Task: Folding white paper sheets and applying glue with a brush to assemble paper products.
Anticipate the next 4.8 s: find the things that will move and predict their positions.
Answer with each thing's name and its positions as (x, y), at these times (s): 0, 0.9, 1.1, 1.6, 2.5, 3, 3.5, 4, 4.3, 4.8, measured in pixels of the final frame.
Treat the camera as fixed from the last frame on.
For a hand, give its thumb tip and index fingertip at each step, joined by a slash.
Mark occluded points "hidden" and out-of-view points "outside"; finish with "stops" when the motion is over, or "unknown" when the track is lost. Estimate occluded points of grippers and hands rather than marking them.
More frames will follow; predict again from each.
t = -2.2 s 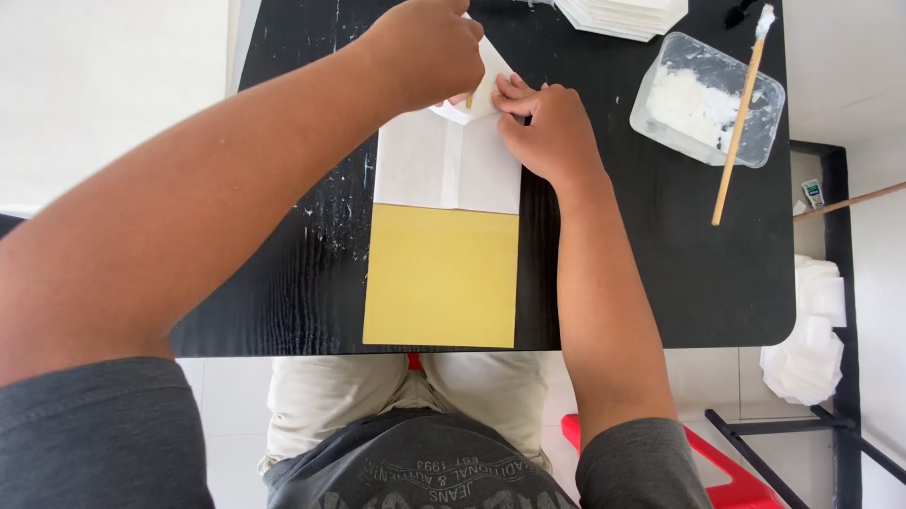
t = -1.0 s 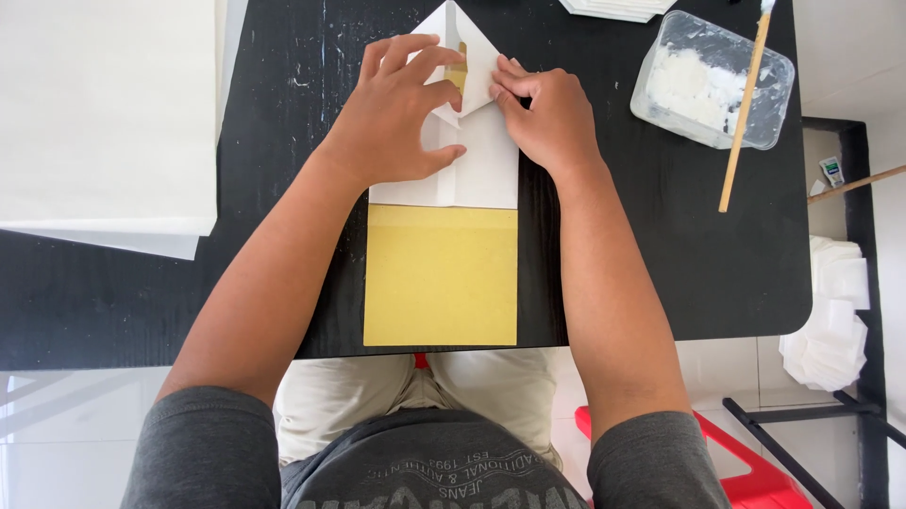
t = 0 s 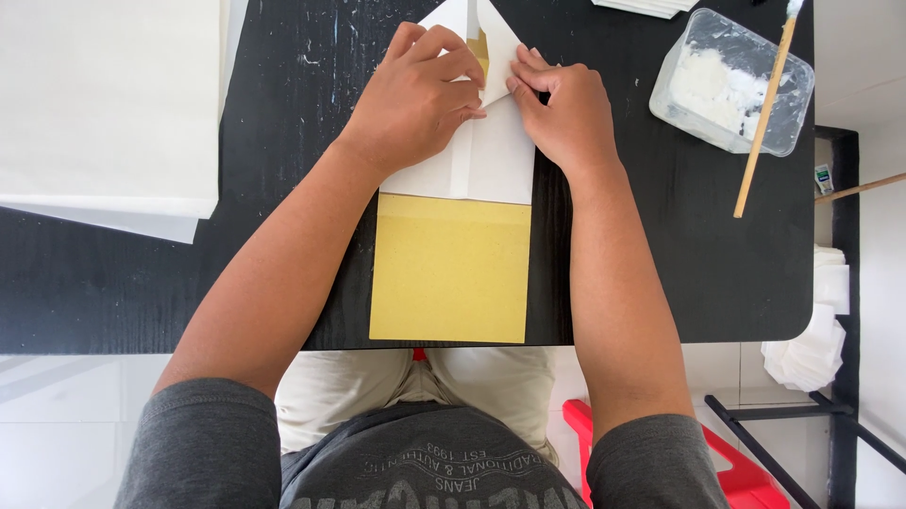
left hand: (487, 102)/(467, 109) (491, 130)/(469, 99) (484, 112)/(468, 117) (485, 116)/(462, 120) (473, 163)/(473, 84) (460, 126)/(469, 98) (468, 146)/(470, 106) (470, 129)/(469, 107) (474, 123)/(460, 102) (472, 109)/(457, 102)
right hand: (511, 84)/(509, 63) (510, 85)/(510, 64) (511, 87)/(509, 63) (510, 86)/(510, 62) (506, 77)/(506, 62) (501, 76)/(506, 58) (488, 70)/(499, 22) (478, 76)/(488, 31) (486, 72)/(488, 34) (488, 70)/(490, 33)

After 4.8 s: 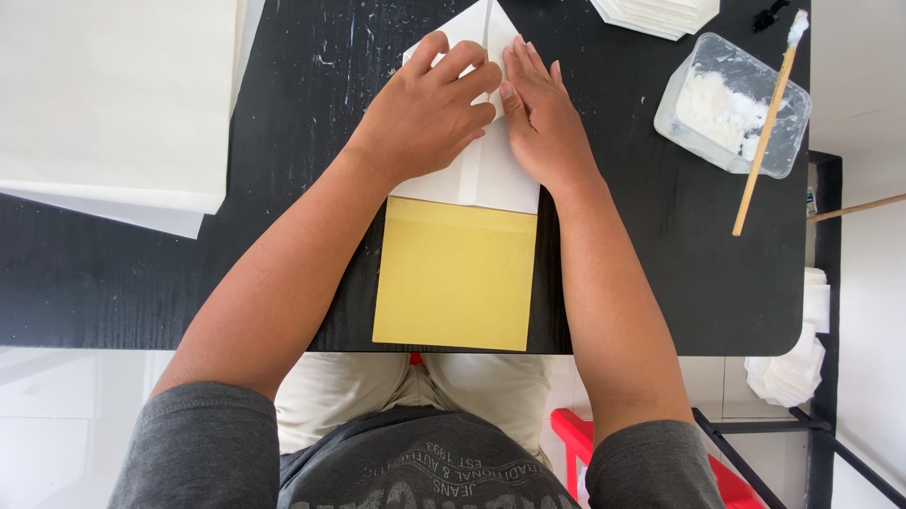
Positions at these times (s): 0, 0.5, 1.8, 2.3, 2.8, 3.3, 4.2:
left hand: (483, 119)/(469, 111) (488, 133)/(468, 105) (473, 185)/(478, 118) (435, 155)/(460, 136) (426, 152)/(462, 132) (431, 118)/(443, 151) (492, 158)/(518, 15)
right hand: (502, 82)/(504, 45) (505, 84)/(495, 51) (482, 99)/(504, 45) (478, 110)/(501, 48) (472, 119)/(495, 50) (462, 128)/(496, 51) (515, 90)/(553, 36)

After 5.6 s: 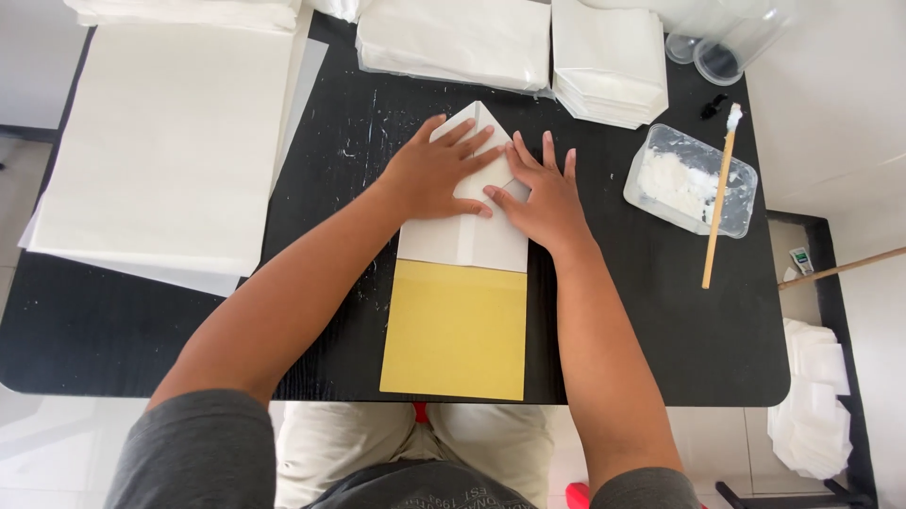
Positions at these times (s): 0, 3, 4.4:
left hand: (494, 212)/(501, 148) (861, 284)/(810, 251) (481, 215)/(497, 111)
right hand: (485, 186)/(506, 144) (464, 194)/(506, 141) (489, 187)/(511, 145)

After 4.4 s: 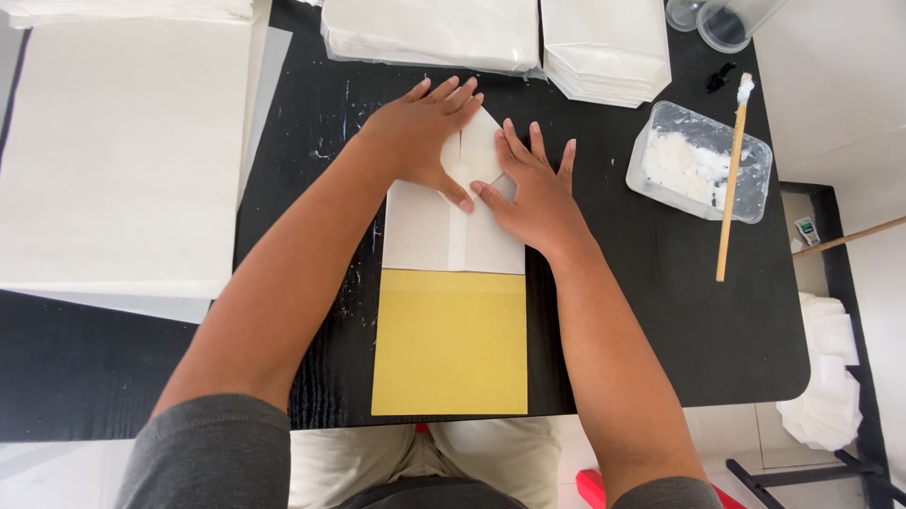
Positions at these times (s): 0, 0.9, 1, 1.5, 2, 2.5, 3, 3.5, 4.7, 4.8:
white paper bag with yellow card insert: (454, 247) (454, 247) (454, 247) (451, 245) (453, 246) (453, 246) (452, 269) (450, 269) (444, 275) (444, 275)
left hand: (469, 213)/(481, 96) (457, 209)/(462, 197) (449, 187)/(455, 160) (467, 216)/(467, 156) (452, 200)/(459, 166) (453, 204)/(459, 178) (454, 194)/(457, 183) (451, 186)/(456, 172) (454, 192)/(453, 187) (453, 191)/(452, 187)
right hand: (477, 182)/(498, 134) (480, 169)/(478, 166) (473, 198)/(463, 172) (467, 215)/(457, 185) (466, 207)/(456, 188) (457, 204)/(451, 199) (469, 178)/(463, 180) (466, 170)/(462, 171) (466, 183)/(459, 180) (462, 180)/(458, 181)

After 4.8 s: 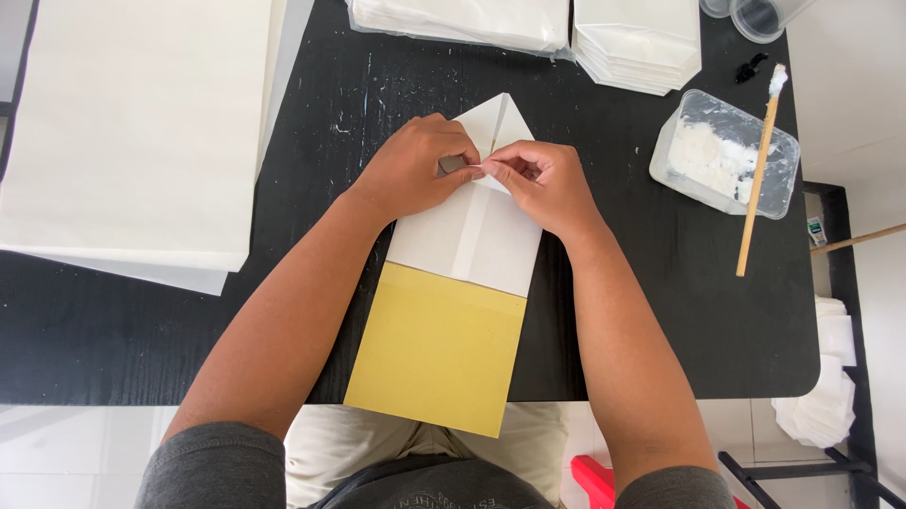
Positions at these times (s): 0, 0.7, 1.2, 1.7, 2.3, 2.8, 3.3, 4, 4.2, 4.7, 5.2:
white paper bag with yellow card insert: (462, 259) (460, 260) (460, 261) (465, 251) (464, 236) (469, 240) (494, 256) (498, 272) (485, 289) (478, 293) (493, 279)
left hand: (477, 173)/(476, 169) (477, 170)/(479, 157) (476, 183)/(476, 167) (486, 172)/(487, 152) (464, 119)/(442, 69) (480, 140)/(456, 95) (488, 169)/(459, 134) (490, 138)/(479, 136) (493, 133)/(452, 143) (487, 144)/(481, 145) (496, 127)/(487, 120)
right hand: (488, 162)/(484, 163) (489, 149)/(490, 156) (521, 140)/(537, 149) (500, 146)/(556, 112) (496, 153)/(549, 76) (505, 146)/(546, 77) (503, 142)/(553, 100) (494, 146)/(533, 141) (466, 169)/(525, 169) (449, 181)/(506, 176) (479, 160)/(532, 159)

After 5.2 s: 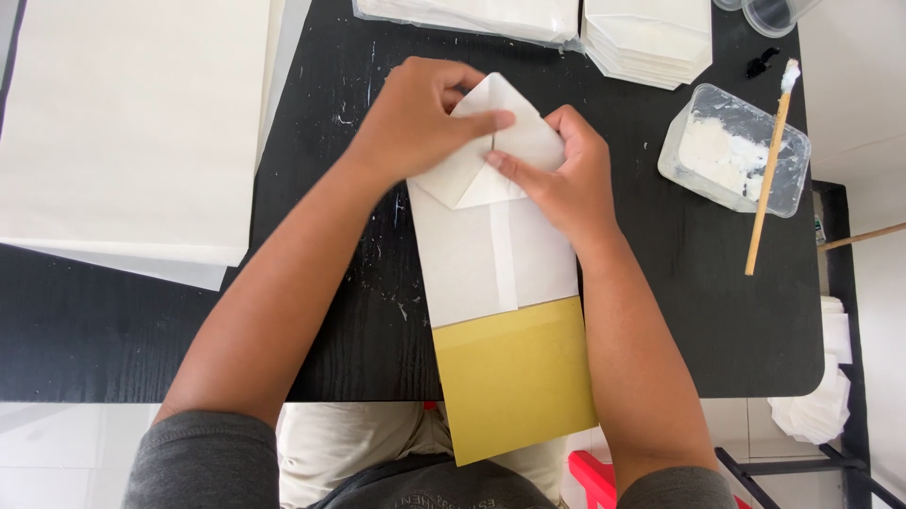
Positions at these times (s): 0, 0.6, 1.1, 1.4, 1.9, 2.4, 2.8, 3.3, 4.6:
white paper bag with yellow card insert: (503, 277) (493, 288) (492, 293) (493, 288) (507, 272) (512, 269) (510, 271) (506, 277) (512, 270)
left hand: (508, 120)/(498, 112) (507, 118)/(501, 123) (498, 118)/(480, 131) (511, 128)/(506, 126) (479, 121)/(483, 132) (493, 109)/(507, 108) (507, 122)/(519, 92) (507, 112)/(522, 99) (506, 131)/(500, 105)
right hand: (489, 154)/(543, 153) (468, 169)/(525, 166) (461, 176)/(517, 170) (464, 169)/(514, 165) (497, 149)/(551, 153) (506, 141)/(554, 146) (501, 143)/(553, 150) (490, 150)/(542, 155) (503, 146)/(552, 142)

